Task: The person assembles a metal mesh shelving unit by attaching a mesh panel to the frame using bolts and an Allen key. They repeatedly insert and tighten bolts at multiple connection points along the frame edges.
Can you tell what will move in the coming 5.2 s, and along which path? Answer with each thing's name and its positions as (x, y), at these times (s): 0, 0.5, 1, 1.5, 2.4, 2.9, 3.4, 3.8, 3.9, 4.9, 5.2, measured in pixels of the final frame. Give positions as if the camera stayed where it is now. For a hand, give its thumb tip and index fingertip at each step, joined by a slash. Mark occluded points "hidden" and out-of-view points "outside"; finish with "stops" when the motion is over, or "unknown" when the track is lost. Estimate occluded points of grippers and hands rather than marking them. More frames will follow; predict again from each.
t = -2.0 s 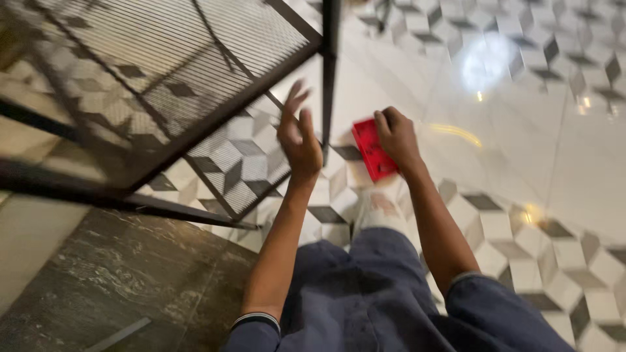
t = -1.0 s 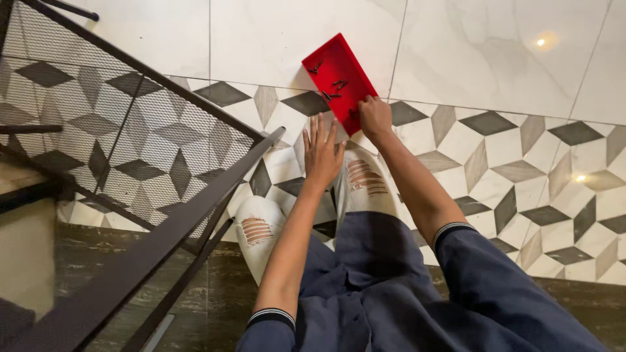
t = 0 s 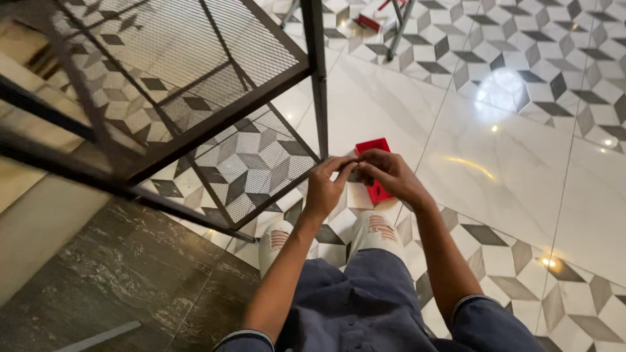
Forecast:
silver Allen key: (354, 159) (341, 97) (329, 87) (326, 89) (311, 101) (329, 89) (309, 93) (318, 78) (321, 74) (334, 85) (326, 88)
left hand: (352, 165)/(353, 158) (278, 79)/(305, 80) (289, 69)/(312, 68) (289, 70)/(318, 75) (292, 69)/(323, 73) (291, 70)/(319, 70) (294, 71)/(317, 68) (293, 72)/(315, 66) (293, 71)/(315, 67) (296, 73)/(319, 73) (294, 72)/(319, 76)
right hand: (365, 166)/(359, 162) (347, 107)/(343, 100) (336, 96)/(335, 88) (327, 96)/(330, 92) (312, 106)/(327, 99) (338, 91)/(338, 94) (310, 108)/(306, 92) (317, 95)/(303, 77) (321, 85)/(307, 70) (337, 76)/(345, 78) (327, 94)/(313, 113)

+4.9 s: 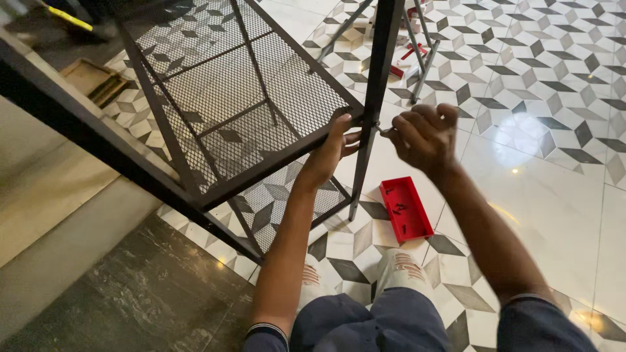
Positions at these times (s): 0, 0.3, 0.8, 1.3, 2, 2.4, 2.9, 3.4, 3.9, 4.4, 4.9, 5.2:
silver Allen key: (383, 130) (376, 132) (376, 132) (384, 144) (393, 158) (406, 159) (422, 161) (440, 162) (433, 164) (431, 161) (440, 167) (444, 182)
black metal shelving frame with mesh shelves: (240, 93) (240, 93) (240, 93) (240, 93) (240, 93) (253, 124) (281, 110) (309, 130) (328, 122) stops
left hand: (348, 118)/(364, 118) (346, 117)/(365, 120) (344, 115)/(366, 121) (344, 116)/(364, 117) (329, 202)/(319, 185) (235, 242)/(230, 222) (301, 182)/(306, 180) (403, 191)/(392, 176) (401, 142)/(418, 157) (407, 145)/(419, 154) (415, 163)/(420, 143) (410, 142)/(423, 149)
right hand: (387, 122)/(395, 125) (376, 137)/(362, 153) (368, 134)/(365, 158) (372, 131)/(372, 165) (388, 164)/(379, 172) (341, 199)/(337, 202) (376, 118)/(371, 118) (446, 173)/(436, 173) (444, 173)/(434, 169) (438, 166)/(431, 165) (446, 175)/(435, 179) (441, 206)/(445, 180)

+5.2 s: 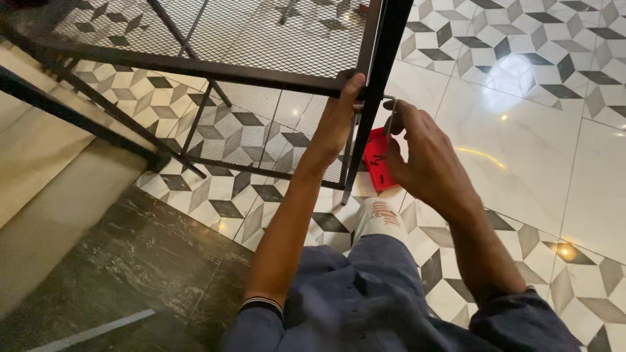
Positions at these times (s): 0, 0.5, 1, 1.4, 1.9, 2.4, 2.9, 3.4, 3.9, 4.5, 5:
silver Allen key: (392, 115) (390, 123) (404, 87) (422, 88) (396, 128) (395, 177) (383, 173) (383, 173) (383, 173) hidden hidden
black metal shelving frame with mesh shelves: (240, 51) (240, 51) (240, 51) (240, 51) (236, 79) (228, 116) (213, 33) stops
left hand: (359, 76)/(377, 84) (360, 77)/(379, 85) (353, 79)/(377, 93) (353, 84)/(376, 104) (291, 108)/(311, 113) (251, 130)/(224, 130) (379, 195)/(372, 176) (324, 237)/(309, 215) (248, 244)/(224, 226) (130, 291)/(86, 277) unknown
right hand: (388, 141)/(390, 112) (388, 118)/(413, 98) (393, 81)/(391, 106) (407, 81)/(396, 105) (391, 133)/(388, 138) (389, 181)/(387, 183) (386, 184)/(385, 179) (324, 222)/(322, 199) (263, 228)/(254, 199) (154, 272)/(133, 222) outside

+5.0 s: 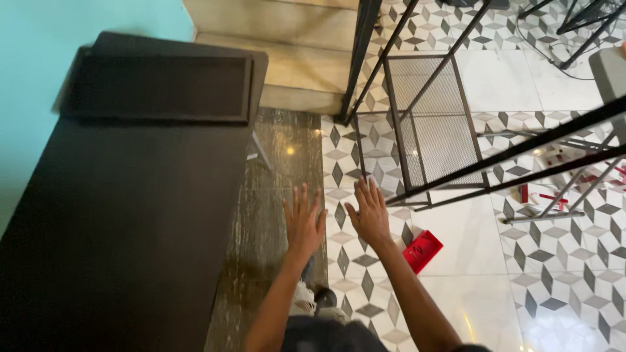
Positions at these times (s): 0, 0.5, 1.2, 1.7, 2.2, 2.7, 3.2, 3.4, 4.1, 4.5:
black rectangular mesh panel: (158, 88) (158, 88) (158, 88) (158, 88) (158, 88) (167, 92) (171, 93) (167, 93) (211, 114) (268, 134)
left hand: (326, 211)/(318, 190) (296, 241)/(285, 217) (227, 187)/(214, 164) (204, 156)/(193, 136) (193, 117)/(177, 103) (195, 112)/(158, 114) (178, 109)/(167, 123) (170, 100)/(153, 118) (182, 147)/(168, 138) (231, 165)/(219, 148)
right hand: (347, 206)/(358, 184) (331, 230)/(340, 205) (262, 177)/(267, 153) (238, 150)/(242, 126) (218, 101)/(216, 81) (219, 64)/(225, 46) (222, 67)/(229, 50) (226, 68)/(234, 53) (288, 147)/(295, 154) (337, 187)/(342, 192)

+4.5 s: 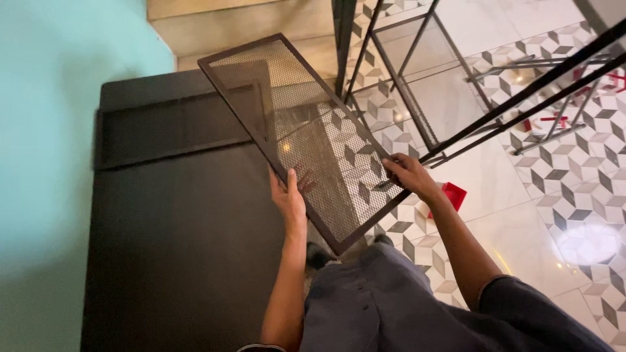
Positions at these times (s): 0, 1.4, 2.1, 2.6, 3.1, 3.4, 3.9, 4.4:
black rectangular mesh panel: (308, 132) (452, 22) (448, 55) (448, 74) (443, 77) (440, 83) (424, 75) (424, 75)
left hand: (290, 169)/(271, 158) (479, 15)/outside (453, 50)/(431, 43) (433, 98)/(426, 96) (494, 167)/(484, 154) (493, 172)/(483, 157) (490, 192)/(482, 174) (500, 206)/(491, 189)
right hand: (384, 161)/(386, 164) (590, 134)/(573, 132) (506, 108)/(502, 112) (501, 117)/(500, 111) (484, 128)/(467, 134) (483, 136)/(467, 142) (504, 177)/(492, 174) (515, 199)/(511, 194)

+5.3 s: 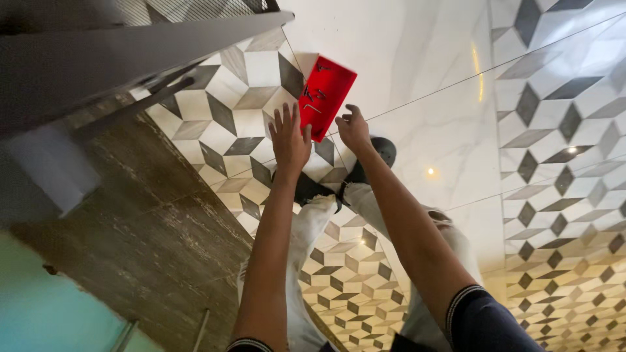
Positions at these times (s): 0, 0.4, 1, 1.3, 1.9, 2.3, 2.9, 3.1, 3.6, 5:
red plastic tray: (325, 98) (326, 99) (363, 139) (461, 209) hidden hidden hidden hidden hidden hidden
left hand: (309, 127)/(295, 103) (311, 119)/(301, 100) (339, 167)/(324, 143) (424, 263)/(421, 226) unknown
right hand: (338, 121)/(349, 108) (328, 123)/(338, 107) (378, 170)/(390, 147) (482, 241)/(511, 213) unknown

